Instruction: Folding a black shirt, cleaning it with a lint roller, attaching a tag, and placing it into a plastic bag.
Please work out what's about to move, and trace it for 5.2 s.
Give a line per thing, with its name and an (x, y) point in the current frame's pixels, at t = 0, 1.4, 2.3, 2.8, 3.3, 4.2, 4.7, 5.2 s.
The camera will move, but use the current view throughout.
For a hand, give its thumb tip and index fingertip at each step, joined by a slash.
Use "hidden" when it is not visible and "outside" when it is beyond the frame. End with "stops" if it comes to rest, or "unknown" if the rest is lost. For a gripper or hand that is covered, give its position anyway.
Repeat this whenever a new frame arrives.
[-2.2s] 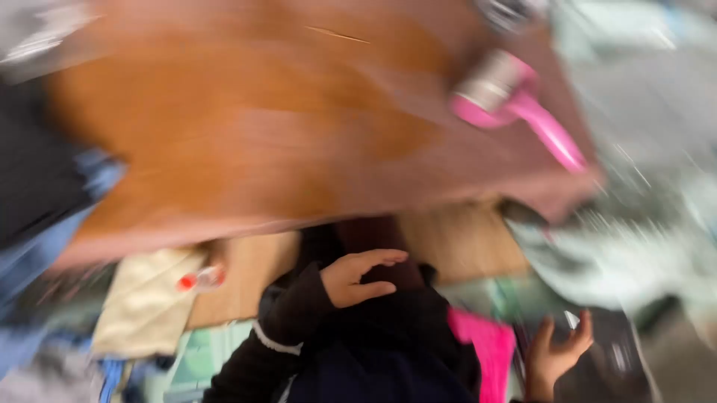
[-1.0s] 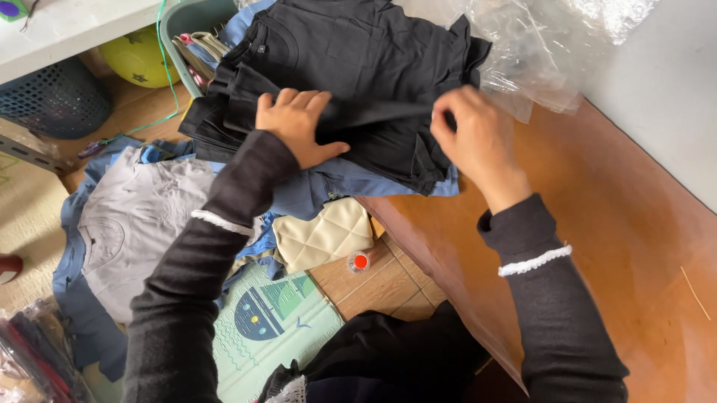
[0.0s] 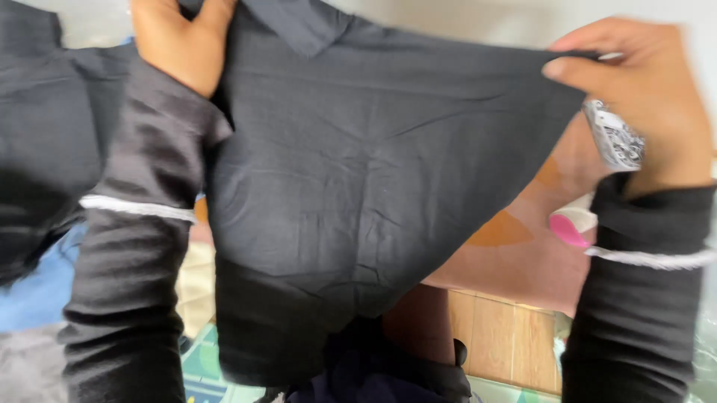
black shirt: (364, 174) (389, 183) (390, 177) (414, 178) (409, 150) stops
pink lint roller: (574, 227) (574, 227) (574, 227) (574, 227) (574, 227) (609, 245) (340, 237) (343, 146)
right hand: (560, 71)/(564, 50) (483, 131)/(482, 114) (505, 122)/(506, 116) (546, 102)/(550, 95) (481, 240)/(506, 191) (622, 271)/(655, 268) (396, 249)/(389, 221) (397, 173)/(398, 147)

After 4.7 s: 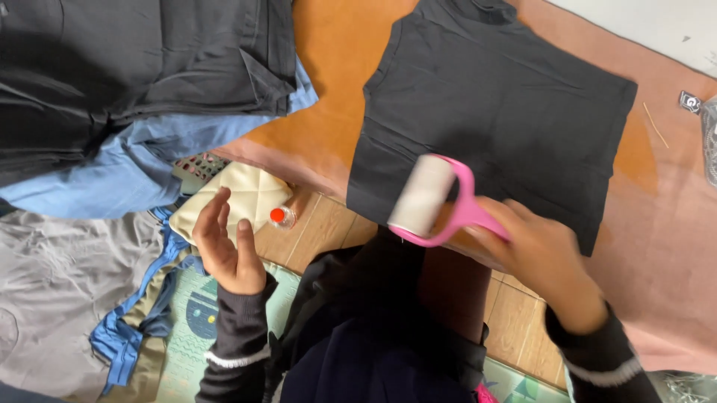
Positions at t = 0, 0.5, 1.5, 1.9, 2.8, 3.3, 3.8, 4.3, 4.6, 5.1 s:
pink lint roller: (446, 205) (474, 110) outside (529, 37) (514, 136) (584, 187) (619, 242) (633, 120) (659, 198) outside
left hand: (245, 223)/(219, 199) (407, 162)/(367, 85) (432, 174)/(433, 114) (429, 178)/(430, 112) (445, 156)/(420, 86) (442, 152)/(417, 82) (447, 165)/(440, 109) (525, 240)/(535, 187) (512, 277)/(531, 226) (380, 188)/(367, 163)
right hand: (477, 229)/(476, 197) (498, 147)/(508, 118) outside (555, 65)/(562, 48) (527, 159)/(529, 137) (605, 223)/(609, 198) (628, 284)/(638, 254) (641, 157)/(658, 135) (666, 236)/(683, 214) (642, 272)/(670, 245)

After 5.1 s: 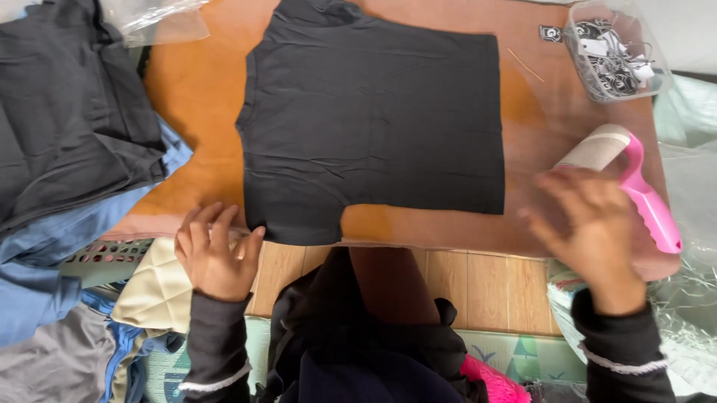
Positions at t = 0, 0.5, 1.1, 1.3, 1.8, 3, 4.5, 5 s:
black shirt: (370, 118) (370, 118) (364, 95) (361, 94) (358, 96) (364, 107) (361, 117) (361, 117)
pink lint roller: (622, 179) (622, 179) (622, 179) (622, 179) (622, 179) (622, 179) (320, 147) (345, 128)
left hand: (263, 228)/(237, 211) (240, 208)/(231, 202) (251, 159)/(242, 131) (238, 158)/(241, 137) (336, 180)/(340, 142) (240, 161)/(244, 144) (175, 64)/(161, 35) (281, 138)/(295, 104)
right hand: (532, 212)/(541, 180) (492, 198)/(490, 188) (493, 161)/(487, 133) (484, 171)/(480, 147) (431, 197)/(424, 157) (503, 181)/(488, 163) (362, 164)/(354, 138) (381, 151)/(373, 124)

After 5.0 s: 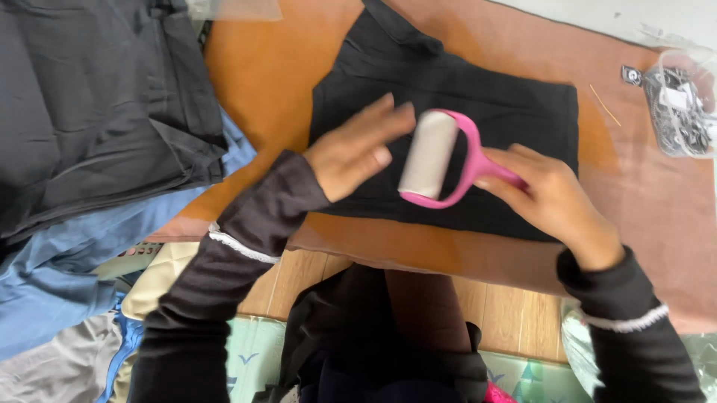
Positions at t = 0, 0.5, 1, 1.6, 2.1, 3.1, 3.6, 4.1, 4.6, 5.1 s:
black shirt: (448, 140) (448, 140) (448, 140) (448, 140) (436, 153) (436, 150) (435, 146) (442, 147) stops
pink lint roller: (454, 160) (662, 217) (560, 119) (687, 213) (687, 213) (687, 213) (687, 213) (687, 213) (669, 201) (445, 126)
left hand: (378, 161)/(395, 120) (394, 135)/(393, 90) (392, 53)/(382, 11) (430, 104)/(435, 85) (377, 37)/(371, 4) (326, 67)/(328, 58) (348, 45)/(354, 22) (401, 164)/(398, 88) (374, 179)/(374, 167) (288, 84)/(282, 27)
right hand: (483, 188)/(479, 156) (684, 248)/(694, 227) (592, 149)/(595, 130) (545, 160)/(552, 120) (548, 102)/(544, 81) (561, 123)/(557, 105) (549, 113)/(550, 93) (589, 167)/(609, 133) (686, 238)/(714, 228) (483, 149)/(485, 115)

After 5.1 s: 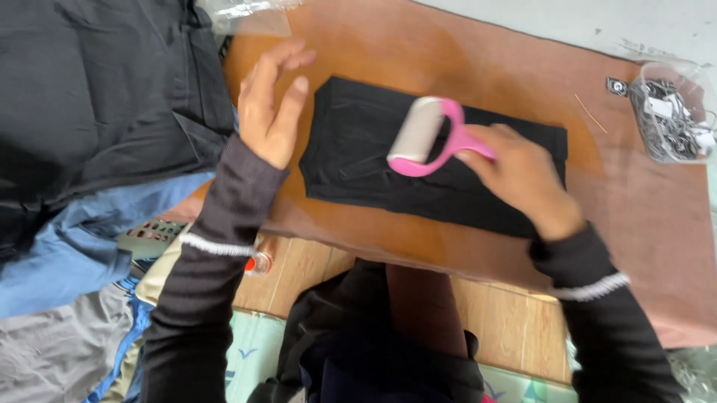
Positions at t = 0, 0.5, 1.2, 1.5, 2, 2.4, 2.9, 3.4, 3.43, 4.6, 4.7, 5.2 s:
black shirt: (437, 157) (437, 157) (437, 157) (437, 157) (437, 157) (437, 157) (434, 159) (440, 160) (440, 159) (467, 136) stops
pink lint roller: (437, 139) (419, 114) (580, 167) (526, 143) (536, 190) (636, 260) (683, 241) stops
left hand: (305, 89)/(303, 48) (375, 107)/(350, 49) (415, 176)/(413, 120) (418, 173)/(416, 117) (412, 173)/(410, 116) (403, 182)/(407, 113) (350, 97)/(345, 84) (350, 85)/(353, 79) (350, 82)/(355, 77) (473, 267)/(486, 214) stops
right hand: (467, 155)/(468, 128) (447, 128)/(442, 97) (613, 197)/(622, 171) (558, 166)/(559, 143) (574, 221)/(574, 189) (660, 294)/(668, 262) (681, 228)/(698, 194) (555, 138)/(558, 130) (556, 138)/(560, 132) (437, 107)/(433, 104) (435, 106)/(432, 106) (484, 97)/(481, 102)

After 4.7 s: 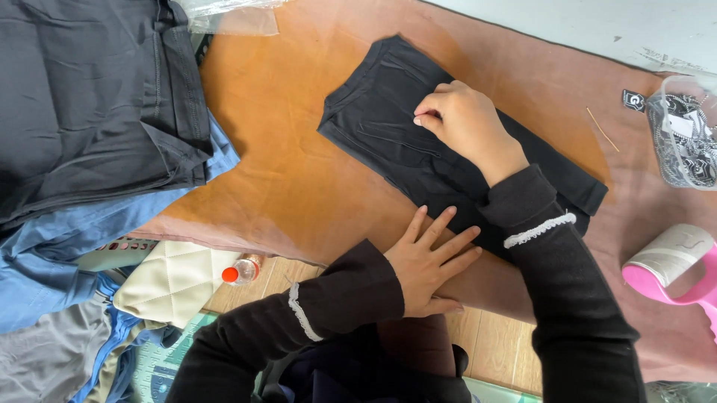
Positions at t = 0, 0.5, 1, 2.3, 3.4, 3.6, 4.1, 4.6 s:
black shirt: (457, 154) (457, 154) (465, 160) (480, 205) (441, 169) stops
pink lint roller: (678, 272) (678, 272) (678, 272) (678, 272) (678, 272) (678, 272) (678, 272) (623, 265)
left hand: (461, 311)/(477, 249) (461, 312)/(482, 254) (501, 248)/(502, 250) (472, 244)/(480, 239) (426, 213)/(422, 162) (449, 314)/(459, 262) (369, 180)/(357, 150) (337, 130)/(343, 108)
right hand: (425, 117)/(421, 117) (483, 115)/(479, 120) (619, 210)/(620, 185) (636, 233)/(615, 172) (435, 204)/(438, 152) (446, 197)/(440, 160) (694, 314)/outside (639, 306)/(666, 287)

